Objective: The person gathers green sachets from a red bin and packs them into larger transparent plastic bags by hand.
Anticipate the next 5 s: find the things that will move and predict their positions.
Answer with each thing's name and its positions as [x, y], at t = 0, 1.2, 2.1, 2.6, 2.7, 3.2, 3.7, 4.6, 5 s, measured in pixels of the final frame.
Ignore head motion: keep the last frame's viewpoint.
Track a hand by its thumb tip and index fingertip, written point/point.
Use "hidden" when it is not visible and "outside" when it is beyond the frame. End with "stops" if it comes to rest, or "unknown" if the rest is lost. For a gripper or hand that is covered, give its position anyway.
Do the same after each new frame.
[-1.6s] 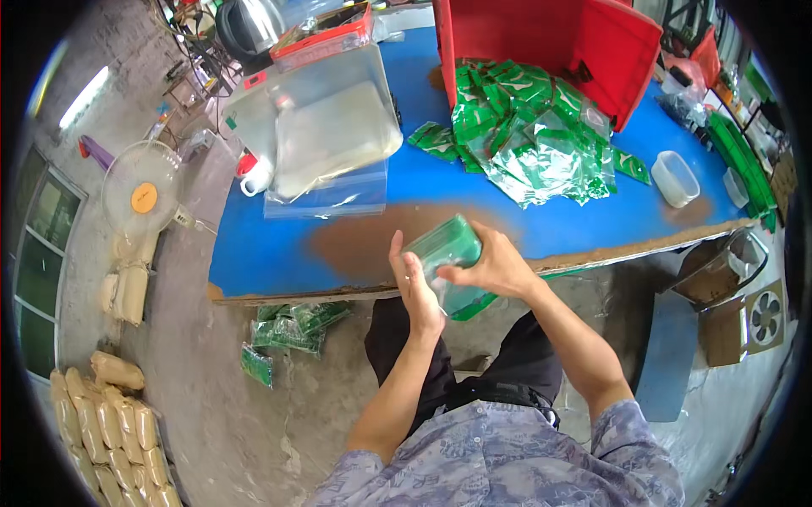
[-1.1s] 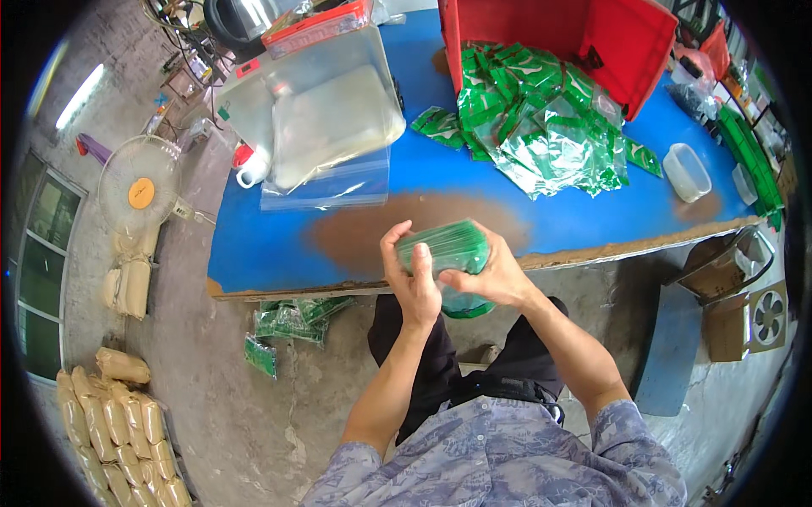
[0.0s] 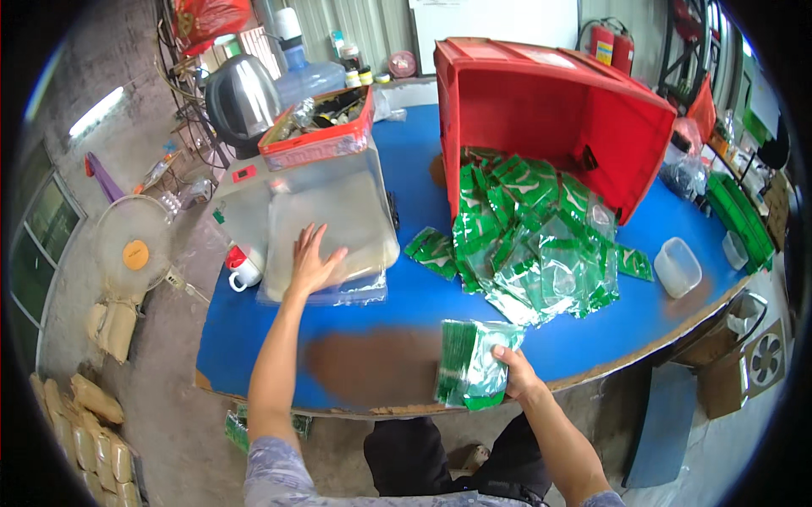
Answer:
stack of green sachets: [475, 364] [479, 345] [515, 397] [507, 407] [489, 403] [498, 388] [456, 380] [465, 431] [461, 409]
large transparent plastic bag: [325, 251] [352, 314] [372, 348] [411, 374] [429, 390] [537, 419] [517, 423] [511, 464] [503, 437]
left hand: [344, 254]/[321, 224] [364, 342]/[357, 336] [389, 354]/[384, 348] [411, 351]/[406, 348] [428, 358]/[423, 357] [504, 393]/[498, 392] [525, 461]/[528, 458] [576, 392]/[581, 384] [389, 388]/[411, 369]
right hand: [493, 349]/[483, 333] [503, 332]/[484, 325] [548, 387]/[523, 374] [517, 397]/[514, 376] [493, 388]/[490, 371] [493, 367]/[488, 354] [461, 369]/[462, 347] [456, 407]/[452, 377] [461, 394]/[447, 383]

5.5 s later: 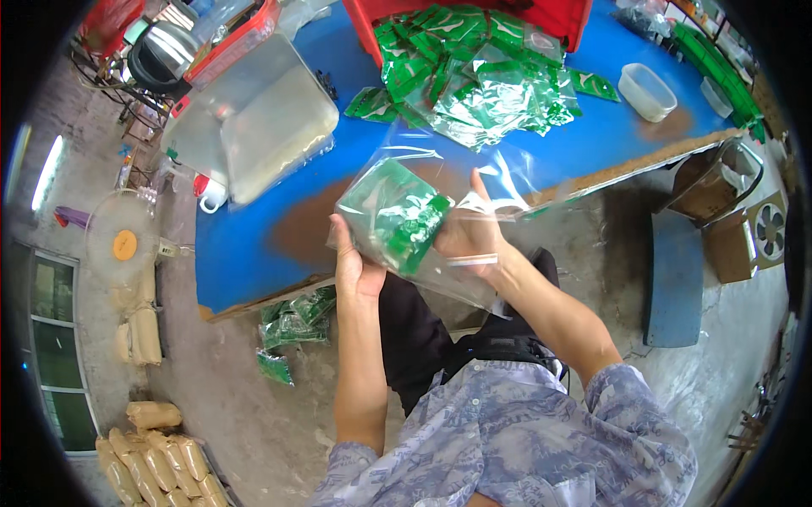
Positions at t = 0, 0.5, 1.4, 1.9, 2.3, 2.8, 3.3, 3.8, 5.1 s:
stack of green sachets: [395, 215] [390, 210] [357, 202] [360, 209] [368, 207] [370, 191] [324, 226] [269, 235] [269, 235]
large transparent plastic bag: [431, 215] [429, 226] [381, 220] [392, 229] [399, 229] [393, 232] [334, 247] [282, 265] [282, 265]
left hand: [329, 214]/[363, 202] [350, 224]/[362, 211] [321, 229]/[325, 221] [324, 217]/[310, 184] [331, 221]/[326, 180] [371, 195]/[355, 162] [332, 260]/[316, 220] [336, 262]/[332, 269] [408, 268]/[405, 259]
right hand: [477, 163]/[408, 181] [431, 180]/[383, 197] [392, 201]/[392, 220] [390, 212]/[392, 227] [381, 219]/[385, 236] [451, 253]/[439, 259] [449, 124]/[470, 82] [433, 154]/[447, 110] [422, 229]/[408, 203]

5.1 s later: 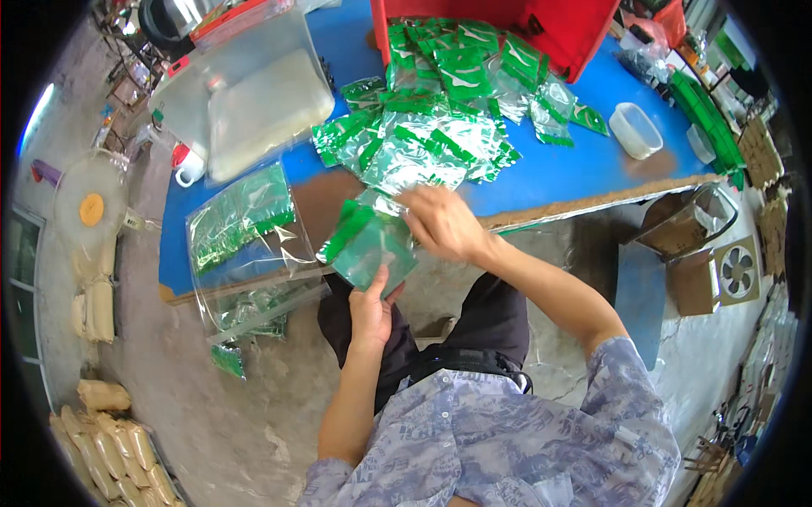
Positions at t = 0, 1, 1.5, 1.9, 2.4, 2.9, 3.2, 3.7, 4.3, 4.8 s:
bunch of green sachets: [369, 248] [349, 263] [369, 270] [349, 261] [366, 248] [359, 250] [351, 275] [360, 268] [358, 266] [368, 269]
left hand: [384, 270]/[380, 260] [366, 292]/[363, 274] [378, 298]/[373, 278] [356, 285]/[351, 270] [376, 278]/[373, 260] [370, 278]/[367, 258] [366, 309]/[360, 283] [381, 297]/[365, 273] [371, 306]/[369, 277] [380, 298]/[373, 275]
right hand: [404, 231]/[393, 203] [406, 201]/[404, 199] [385, 227]/[389, 237] [383, 258]/[385, 244] [389, 168]/[397, 155] [391, 176]/[398, 140] [409, 259]/[406, 228] [383, 189]/[388, 200] [412, 248]/[415, 241] [375, 193]/[383, 194]

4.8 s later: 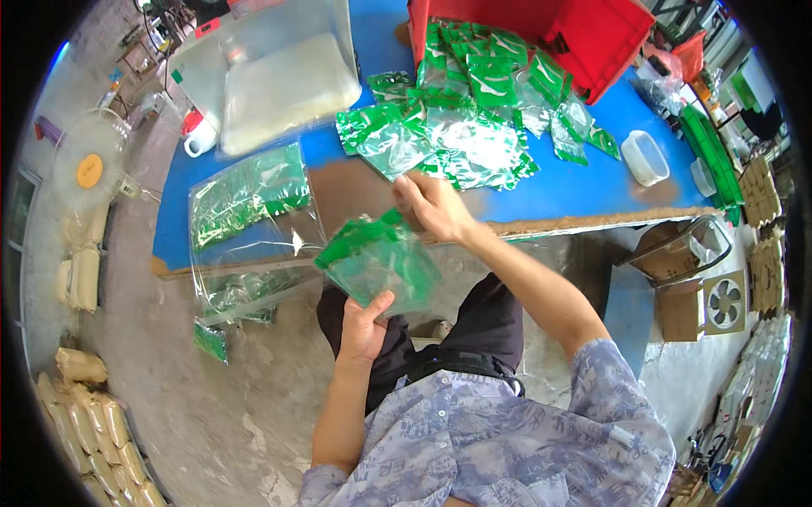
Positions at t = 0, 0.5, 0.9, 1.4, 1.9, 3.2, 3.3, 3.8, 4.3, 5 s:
bunch of green sachets: [378, 264] [350, 260] [341, 271] [329, 277] [343, 272] [357, 269] [359, 267] [368, 274] [381, 261] [375, 279]
left hand: [389, 294]/[382, 270] [365, 289]/[358, 265] [353, 311]/[344, 282] [344, 312]/[332, 281] [352, 311]/[344, 283] [360, 298]/[355, 271] [362, 296]/[356, 270] [363, 303]/[368, 277] [371, 299]/[377, 270] [368, 315]/[366, 284]
right hand: [396, 187]/[401, 189] [364, 155]/[372, 111] [396, 176]/[395, 180] [350, 209]/[362, 184] [395, 239]/[400, 201] [410, 208]/[412, 180] [407, 233]/[402, 207] [432, 234]/[428, 211] [465, 143]/[479, 142] [450, 164]/[451, 147]

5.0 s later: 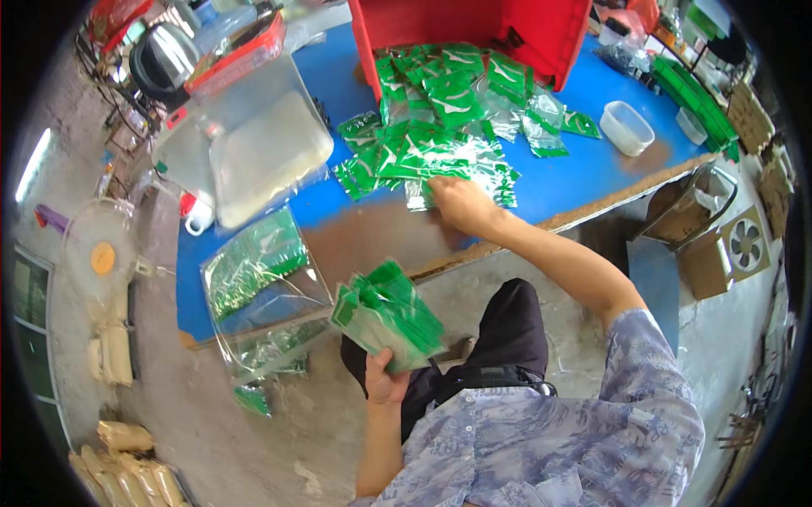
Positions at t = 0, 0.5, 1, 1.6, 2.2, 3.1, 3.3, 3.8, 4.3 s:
bunch of green sachets: [387, 316] [384, 306] [375, 313] [358, 301] [372, 292] [375, 303] [370, 303] [374, 294] [372, 301]
left hand: [386, 351]/[381, 321] [380, 334]/[392, 300] [384, 344]/[376, 316] [363, 337]/[355, 311] [372, 329]/[364, 305] [378, 349]/[372, 317] [364, 343]/[373, 308] [372, 336]/[374, 308] [371, 344]/[369, 315]
right hand: [437, 189]/[434, 173] [453, 214]/[451, 213] [427, 278]/[421, 258] [391, 271]/[399, 268] [442, 188]/[458, 184] [407, 181]/[402, 164] [424, 214]/[419, 208] [416, 197]/[424, 177] [413, 258]/[402, 237]

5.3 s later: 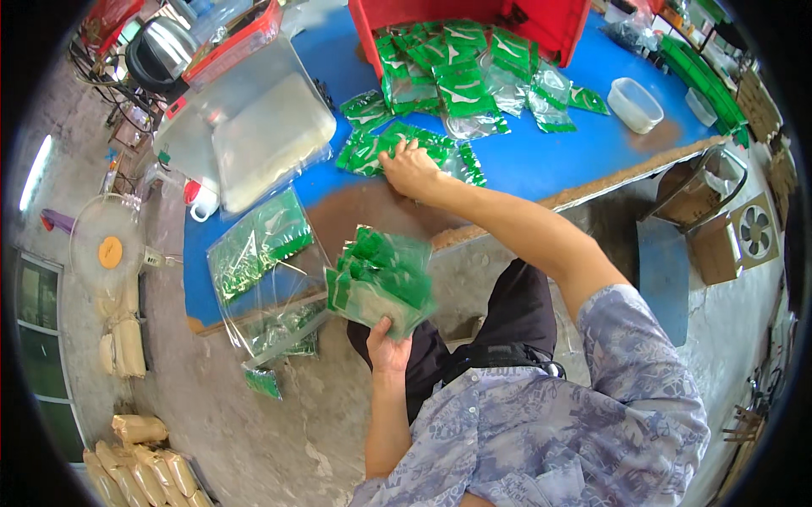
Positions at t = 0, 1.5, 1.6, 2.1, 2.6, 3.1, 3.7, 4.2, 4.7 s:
bunch of green sachets: [378, 281] [392, 290] [396, 287] [375, 268] [377, 187] [375, 198] [376, 197] [386, 195] [394, 201]
left hand: [385, 321]/[379, 292] [383, 335]/[394, 303] [384, 332]/[396, 301] [373, 301]/[373, 272] [399, 226]/[350, 173] [395, 229]/[340, 178] [392, 232]/[335, 178] [403, 224]/[350, 178] [416, 239]/[396, 203]
right hand: [387, 170]/[391, 151] [411, 105]/[413, 103] [466, 111]/[471, 104] [434, 166]/[446, 143] [399, 229]/[403, 162] [399, 235]/[396, 171] [401, 242]/[397, 176] [405, 236]/[405, 173] [410, 238]/[408, 184]

